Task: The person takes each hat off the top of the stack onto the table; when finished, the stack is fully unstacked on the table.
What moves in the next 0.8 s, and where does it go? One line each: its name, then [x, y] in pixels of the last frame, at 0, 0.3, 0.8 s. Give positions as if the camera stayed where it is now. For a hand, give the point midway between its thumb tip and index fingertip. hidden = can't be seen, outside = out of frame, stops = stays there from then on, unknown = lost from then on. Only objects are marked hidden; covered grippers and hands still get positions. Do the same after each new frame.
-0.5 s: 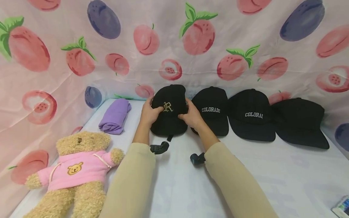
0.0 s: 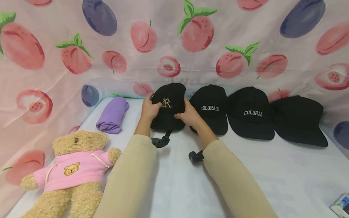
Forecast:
right hand: [181, 105] [182, 105] [189, 102]

